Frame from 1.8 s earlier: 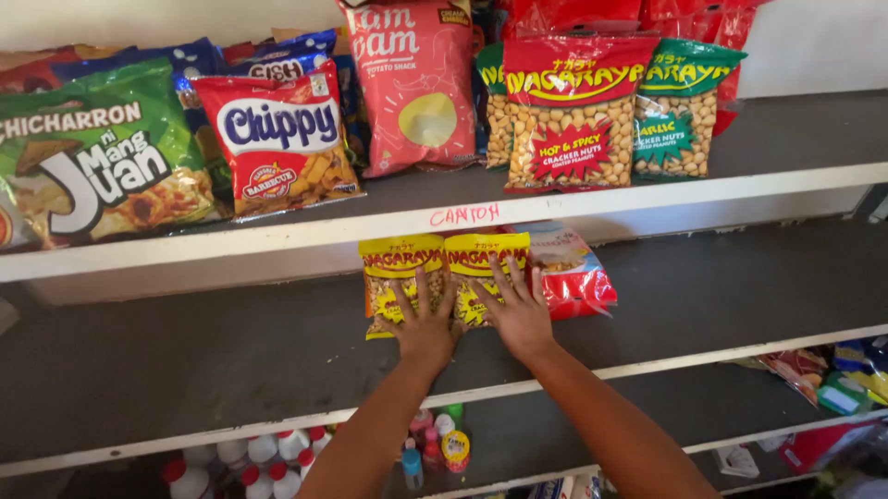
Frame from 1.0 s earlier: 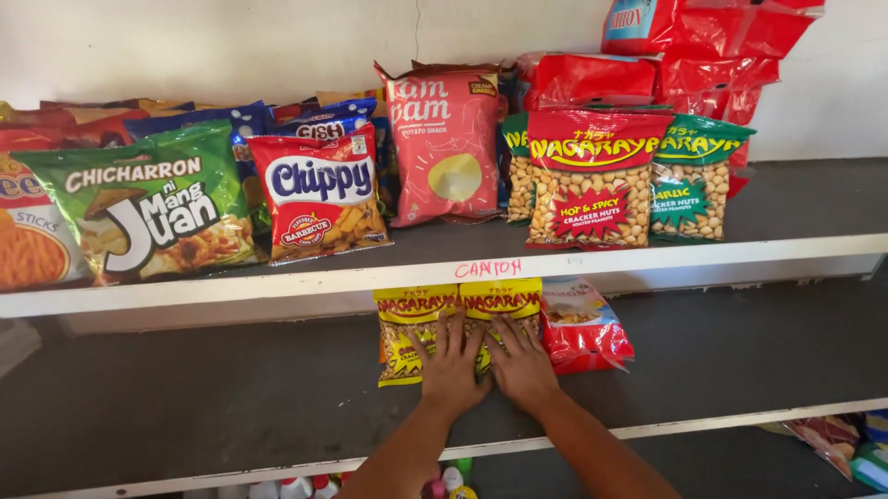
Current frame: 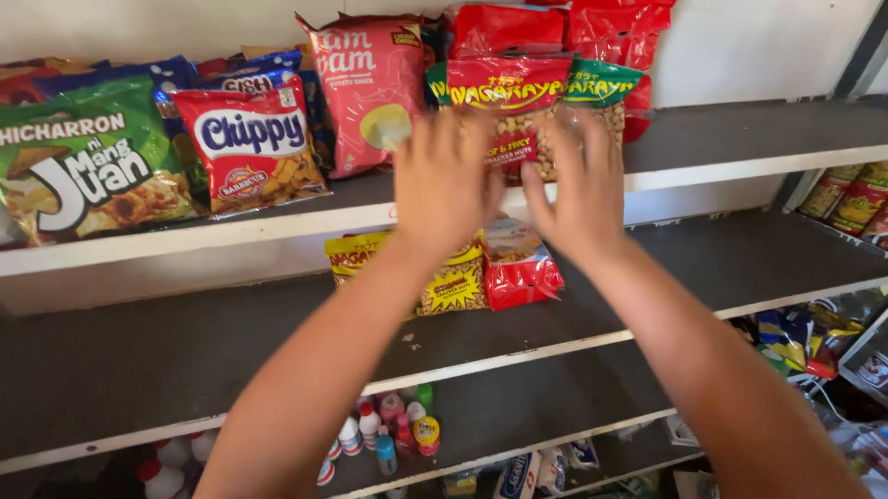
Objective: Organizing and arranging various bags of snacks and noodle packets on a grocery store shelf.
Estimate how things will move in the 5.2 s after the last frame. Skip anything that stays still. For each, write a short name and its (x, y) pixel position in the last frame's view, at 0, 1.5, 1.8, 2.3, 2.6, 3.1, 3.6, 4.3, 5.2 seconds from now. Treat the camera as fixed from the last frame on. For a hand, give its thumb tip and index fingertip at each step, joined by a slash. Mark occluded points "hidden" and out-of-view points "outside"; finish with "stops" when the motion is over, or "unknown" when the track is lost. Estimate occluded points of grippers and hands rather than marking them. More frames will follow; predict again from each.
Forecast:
red Nagaraya hot & spicy nut bag: (508, 118) (487, 140) (390, 278) (349, 317) (355, 308) stops
red Nagaraya hot & spicy nut bag: hidden (499, 114) (499, 114) (499, 114) (499, 114) (499, 114) (499, 114) (499, 114) (515, 102)
left hand: (496, 177)/(503, 112) (436, 176)/(416, 155) (359, 303)/(338, 287) (338, 341)/(318, 316) (353, 341)/(322, 307) (354, 335)/(314, 292) (350, 324)/(309, 285) (469, 158)/(456, 90) (472, 117)/(455, 96)
right hand: (528, 172)/(541, 125) (504, 174)/(528, 143) (416, 289)/(421, 271) (375, 336)/(364, 304) (377, 340)/(362, 295) (381, 330)/(367, 290) (374, 331)/(373, 293) (512, 166)/(524, 112) (528, 159)/(535, 125)

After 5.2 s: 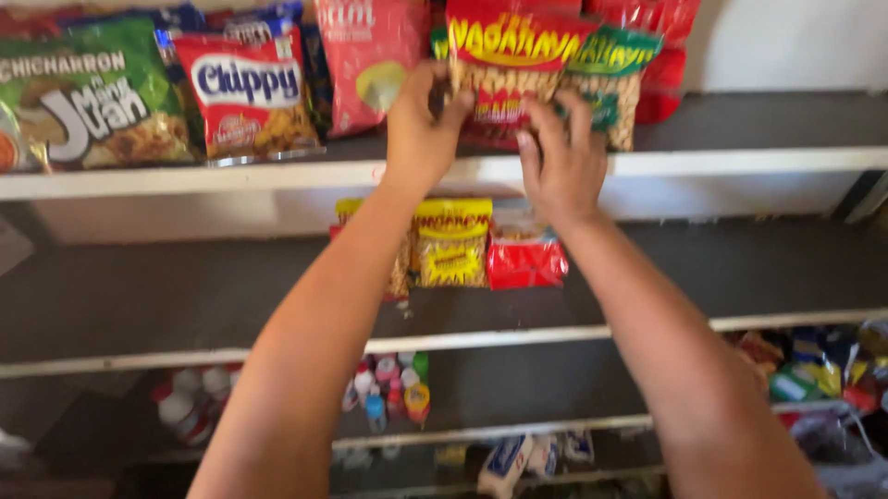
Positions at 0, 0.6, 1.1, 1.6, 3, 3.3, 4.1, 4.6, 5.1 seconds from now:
red Nagaraya hot & spicy nut bag: (505, 76) (451, 241) (433, 273) (435, 272) (451, 263) stops
green Nagaraya garlic nut bag: (610, 83) (610, 83) (610, 83) (610, 83) (610, 83) (610, 83) (611, 96) (598, 138) (392, 275)
left hand: (467, 90)/(451, 68) (407, 263)/(393, 246) (407, 290)/(395, 271) (405, 292)/(408, 258) (439, 298)/(446, 270) (521, 213)/(542, 172) (579, 123)/(555, 94) (548, 138)/(536, 127) (364, 280)/(356, 277)
right hand: (521, 137)/(527, 102) (468, 255)/(473, 239) (446, 297)/(442, 273) (450, 305)/(442, 266) (460, 285)/(461, 260) (556, 186)/(572, 150) (638, 101)/(647, 77) (634, 138)/(635, 138) (419, 271)/(420, 253)

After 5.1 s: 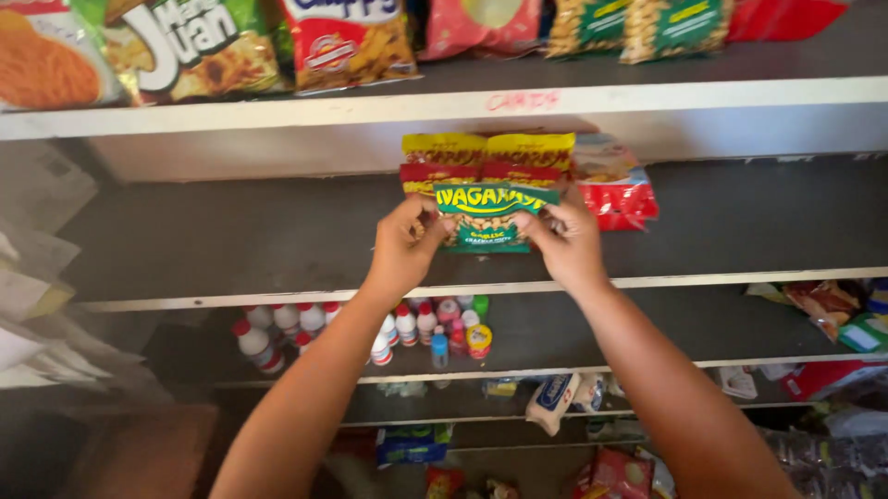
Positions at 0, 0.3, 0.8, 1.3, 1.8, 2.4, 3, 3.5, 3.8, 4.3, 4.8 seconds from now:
green Nagaraya garlic nut bag: (487, 218) (448, 235) (437, 233) (429, 226) (428, 220) (460, 235) stops
green Nagaraya garlic nut bag: (676, 25) (676, 25) (676, 25) (676, 25) (676, 25) (676, 25) outside outside outside (704, 175) (539, 240)
left hand: (452, 224)/(442, 219) (421, 240)/(415, 233) (411, 245)/(402, 225) (416, 252)/(393, 218) (419, 254)/(411, 246) (559, 196)/(566, 172) (681, 54)/outside (703, 33)/outside (735, 3)/outside (596, 226)/(635, 211) (507, 268)/(511, 240)
right hand: (519, 214)/(520, 193) (476, 232)/(485, 240) (468, 228)/(476, 220) (441, 254)/(450, 251) (440, 257)/(448, 258) (582, 174)/(581, 170) (714, 54)/(745, 25) (739, 46)/outside (783, 24)/outside (680, 204)/(700, 201) (551, 271)/(551, 254)

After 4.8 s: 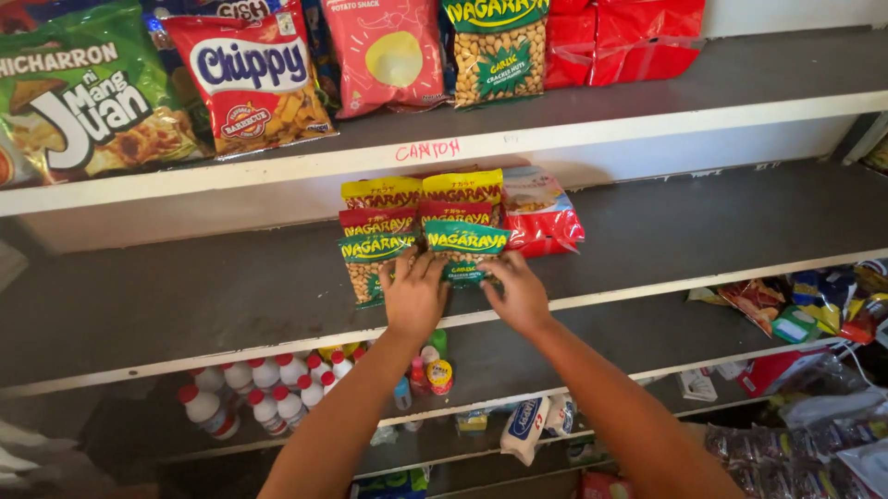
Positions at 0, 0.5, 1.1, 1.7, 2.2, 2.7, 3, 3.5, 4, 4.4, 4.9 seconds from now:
green Nagaraya garlic nut bag: (498, 49) (498, 49) (498, 49) (498, 49) (497, 46) (503, 58) (498, 56) (423, 238) (414, 271) stops
left hand: (444, 284)/(444, 257) (442, 274)/(443, 253) (457, 279)/(457, 272) (488, 52)/outside (462, 55)/outside (458, 24)/outside (445, 22)/outside (365, 216)/(370, 199) (382, 289)/(364, 242) (379, 284)/(372, 235) (374, 287)/(348, 230)
right hand: (485, 282)/(482, 267) (475, 272)/(476, 255) (477, 272)/(493, 257) (525, 65)/(531, 28) (512, 101)/(526, 58) (521, 81)/(538, 57) (514, 81)/(537, 55) (426, 259)/(449, 231) (416, 299)/(429, 253) (403, 293)/(425, 249) (402, 300)/(431, 255)

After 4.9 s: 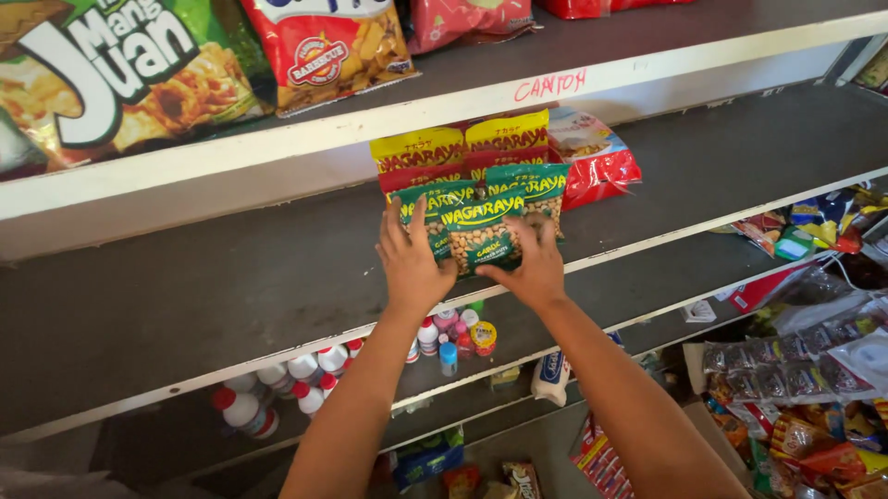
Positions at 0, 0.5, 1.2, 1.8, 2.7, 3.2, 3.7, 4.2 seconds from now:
green Nagaraya garlic nut bag: (483, 233) (486, 226) (522, 233) (561, 241) stops
left hand: (448, 260)/(420, 198) (457, 251)/(461, 214) (618, 206)/(663, 171) outside outside outside outside outside
right hand: (478, 271)/(509, 217) (482, 257)/(527, 221) (624, 178)/(660, 128) outside outside outside outside outside

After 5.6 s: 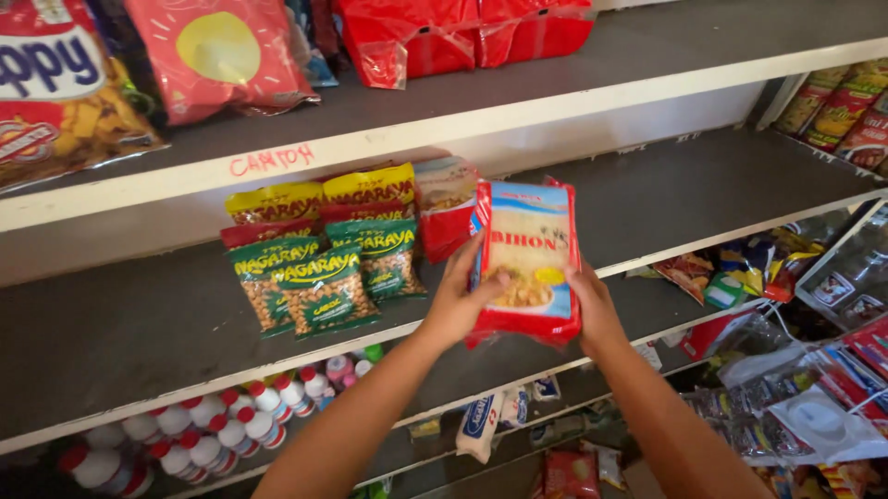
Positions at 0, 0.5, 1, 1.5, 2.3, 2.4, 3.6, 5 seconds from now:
red Bihon noodle packet: (524, 259) (531, 195) (492, 154) (482, 154) (537, 132) stops
red Bihon noodle packet: (412, 39) (412, 39) (412, 39) (412, 39) (412, 39) (412, 39) (457, 6) (491, 24)
left hand: (504, 281)/(481, 231) (505, 190)/(477, 168) (479, 163)/(448, 137) (469, 193)/(478, 155) (550, 191)/(551, 175) (579, 156)/(580, 134) (405, 18)/(411, 9) (461, 8)/outside
right hand: (571, 266)/(560, 248) (596, 195)/(569, 191) (528, 163)/(528, 149) (502, 158)/(513, 149) (568, 163)/(560, 154) (602, 118)/(595, 109) (490, 59)/outside outside

